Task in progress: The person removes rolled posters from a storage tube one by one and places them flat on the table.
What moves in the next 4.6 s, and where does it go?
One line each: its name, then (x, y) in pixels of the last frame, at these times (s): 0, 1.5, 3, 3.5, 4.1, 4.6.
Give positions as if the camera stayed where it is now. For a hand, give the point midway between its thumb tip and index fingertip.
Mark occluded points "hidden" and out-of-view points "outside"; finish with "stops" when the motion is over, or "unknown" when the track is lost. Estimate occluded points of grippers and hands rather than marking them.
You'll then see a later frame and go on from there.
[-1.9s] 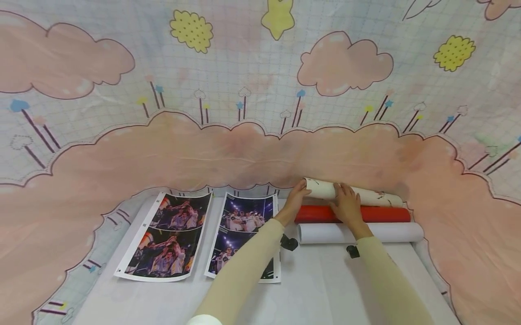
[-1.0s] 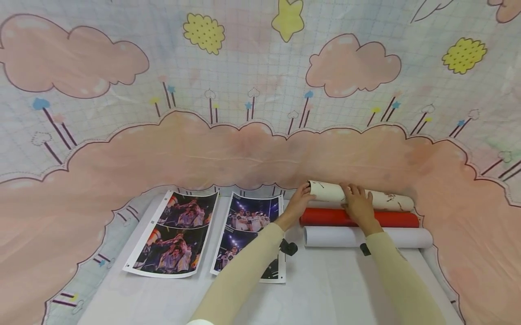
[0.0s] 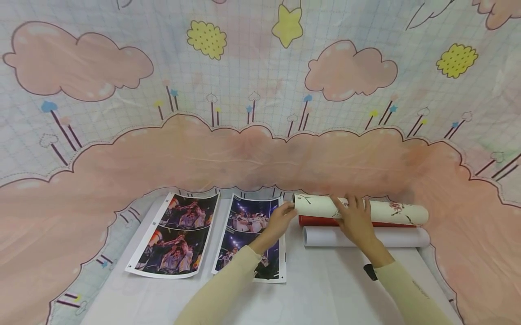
cream floral poster tube: (361, 210) (330, 252) (318, 258) (318, 258) (320, 258) (324, 258)
left hand: (293, 207) (258, 248) (245, 250) (244, 252) (237, 249) (231, 247)
right hand: (327, 207) (296, 248) (282, 256) (282, 257) (283, 255) (287, 255)

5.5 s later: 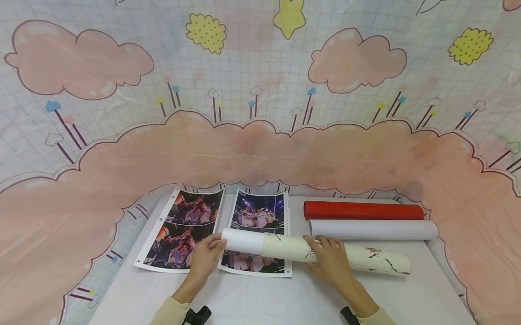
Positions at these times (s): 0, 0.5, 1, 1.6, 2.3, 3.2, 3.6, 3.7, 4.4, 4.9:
cream floral poster tube: (337, 255) (342, 253) (346, 253) (350, 252) (355, 255) (360, 254) (362, 254) (363, 254) (366, 261) (370, 259)
World Champions poster: (243, 241) (240, 239) (238, 237) (238, 236) (239, 236) (236, 230) (234, 229) (233, 228) (222, 224) (222, 224)
left hand: (222, 238) (212, 235) (205, 232) (200, 231) (195, 231) (185, 223) (178, 222) (174, 222) (164, 220) (164, 216)
right hand: (299, 250) (304, 249) (307, 248) (311, 248) (315, 249) (319, 246) (321, 246) (322, 247) (326, 252) (332, 252)

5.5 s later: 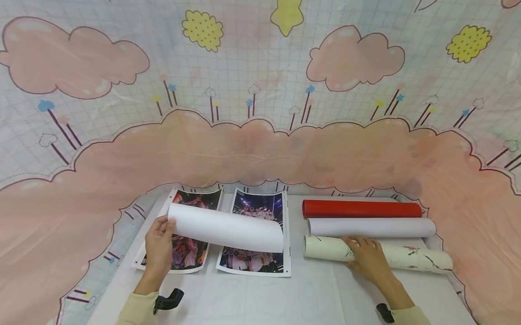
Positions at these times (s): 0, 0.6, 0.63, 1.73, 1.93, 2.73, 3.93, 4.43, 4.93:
cream floral poster tube: (378, 255) (379, 244) (379, 243) (375, 231) stops
World Champions poster: (226, 228) (231, 231) (231, 231) (233, 232) (232, 230) (240, 211) (258, 229) (265, 230) (262, 227)
red poster tube: (362, 209) (362, 208) (362, 208) (357, 196) stops
white poster tube: (371, 227) (371, 225) (371, 225) (365, 212) stops
left hand: (169, 218) (174, 220) (174, 220) (175, 219) (174, 217) (190, 209) (215, 206) (219, 210) (239, 227)
right hand: (339, 249) (346, 243) (346, 242) (343, 228) (339, 230) (303, 233) (295, 228) (300, 221) (298, 223)

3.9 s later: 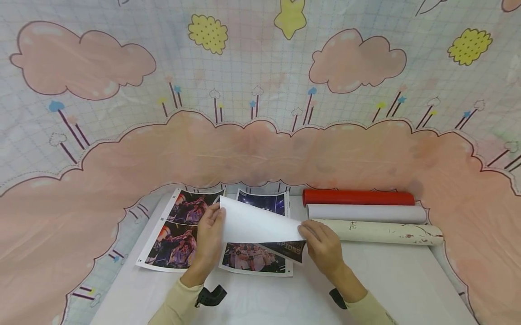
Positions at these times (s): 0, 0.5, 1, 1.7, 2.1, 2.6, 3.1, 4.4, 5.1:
World Champions poster: (260, 228) (267, 230) (265, 227) (267, 229) (266, 228) (273, 231) (275, 235) (279, 232) (279, 247)
left hand: (218, 206) (222, 210) (241, 227) (236, 227) (226, 221) (235, 222) (241, 229) (239, 230) (240, 237)

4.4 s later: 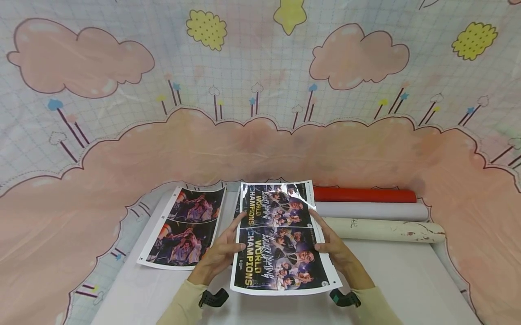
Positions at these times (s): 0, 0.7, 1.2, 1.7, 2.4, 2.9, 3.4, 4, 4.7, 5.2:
World Champions poster: (280, 230) (280, 245) (282, 245) (280, 234) (262, 212) (267, 214) (276, 225) (293, 243) (317, 257) (327, 267)
left hand: (240, 228) (240, 236) (244, 239) (239, 234) (225, 221) (228, 224) (207, 214) (235, 237) (258, 251) (269, 257)
right hand: (305, 225) (306, 223) (311, 220) (311, 221) (303, 231) (299, 234) (317, 233) (338, 241) (362, 253) (367, 257)

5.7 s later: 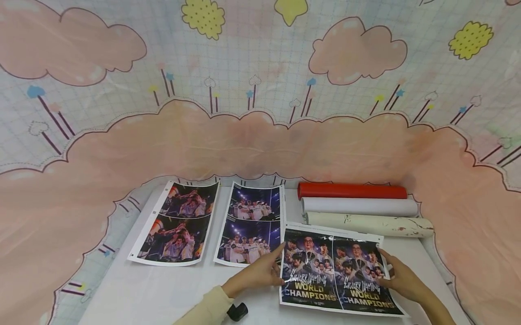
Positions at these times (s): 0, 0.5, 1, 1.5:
World Champions poster: (336, 269) (347, 270) (356, 268) (357, 266)
left hand: (280, 262) (296, 266) (304, 265) (301, 263)
right hand: (370, 264) (377, 263) (383, 262) (384, 264)

